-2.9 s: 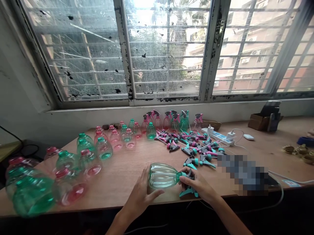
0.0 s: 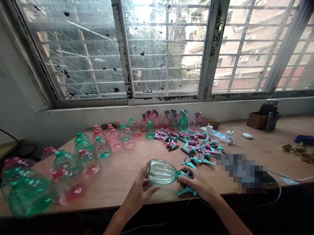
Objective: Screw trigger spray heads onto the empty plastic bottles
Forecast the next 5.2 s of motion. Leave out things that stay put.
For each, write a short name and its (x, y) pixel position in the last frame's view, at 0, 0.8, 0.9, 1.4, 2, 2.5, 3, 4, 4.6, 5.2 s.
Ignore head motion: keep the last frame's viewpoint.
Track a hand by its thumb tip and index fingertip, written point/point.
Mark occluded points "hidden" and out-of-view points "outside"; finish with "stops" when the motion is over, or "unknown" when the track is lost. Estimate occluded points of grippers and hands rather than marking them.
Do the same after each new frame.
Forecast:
clear green plastic bottle: (161, 172) (162, 176) (162, 176) (162, 174) (163, 175) stops
left hand: (159, 185)/(151, 161) (159, 189)/(151, 161) (160, 189)/(152, 162) (159, 187)/(150, 159) (158, 188)/(150, 160) (160, 188)/(149, 160) (158, 189)/(149, 161) (159, 188)/(152, 161) (160, 193)/(152, 162) (160, 191)/(152, 162)
right hand: (178, 176)/(179, 174) (179, 176)/(179, 174) (179, 176)/(179, 173) (179, 176)/(179, 173) (179, 175)/(180, 173) (179, 176)/(179, 173) (179, 176)/(180, 175) (179, 177)/(180, 180) (179, 175)/(180, 185) (179, 175)/(181, 185)

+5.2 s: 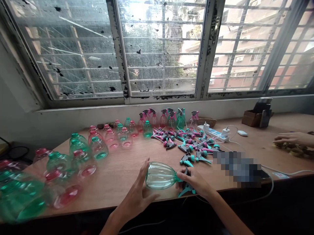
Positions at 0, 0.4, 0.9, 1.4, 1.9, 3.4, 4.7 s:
clear green plastic bottle: (160, 176) (160, 175) (161, 175) (161, 172) (161, 173) (154, 170) (148, 165)
teal and grey trigger spray head: (186, 181) (186, 180) (185, 177) (185, 175) (184, 176) (214, 159) hidden
teal and grey trigger spray head: (185, 159) (185, 159) (185, 159) (185, 159) (185, 159) (185, 159) (191, 172)
left hand: (157, 190)/(149, 162) (157, 189)/(149, 162) (157, 189)/(147, 161) (156, 187)/(147, 162) (156, 185)/(150, 162) (152, 179)/(142, 159) (148, 174)/(139, 158)
right hand: (176, 174)/(178, 184) (177, 172)/(178, 183) (178, 169)/(179, 176) (179, 167)/(178, 174) (179, 168)/(177, 170) (208, 161)/(211, 159) (186, 171)/(186, 166)

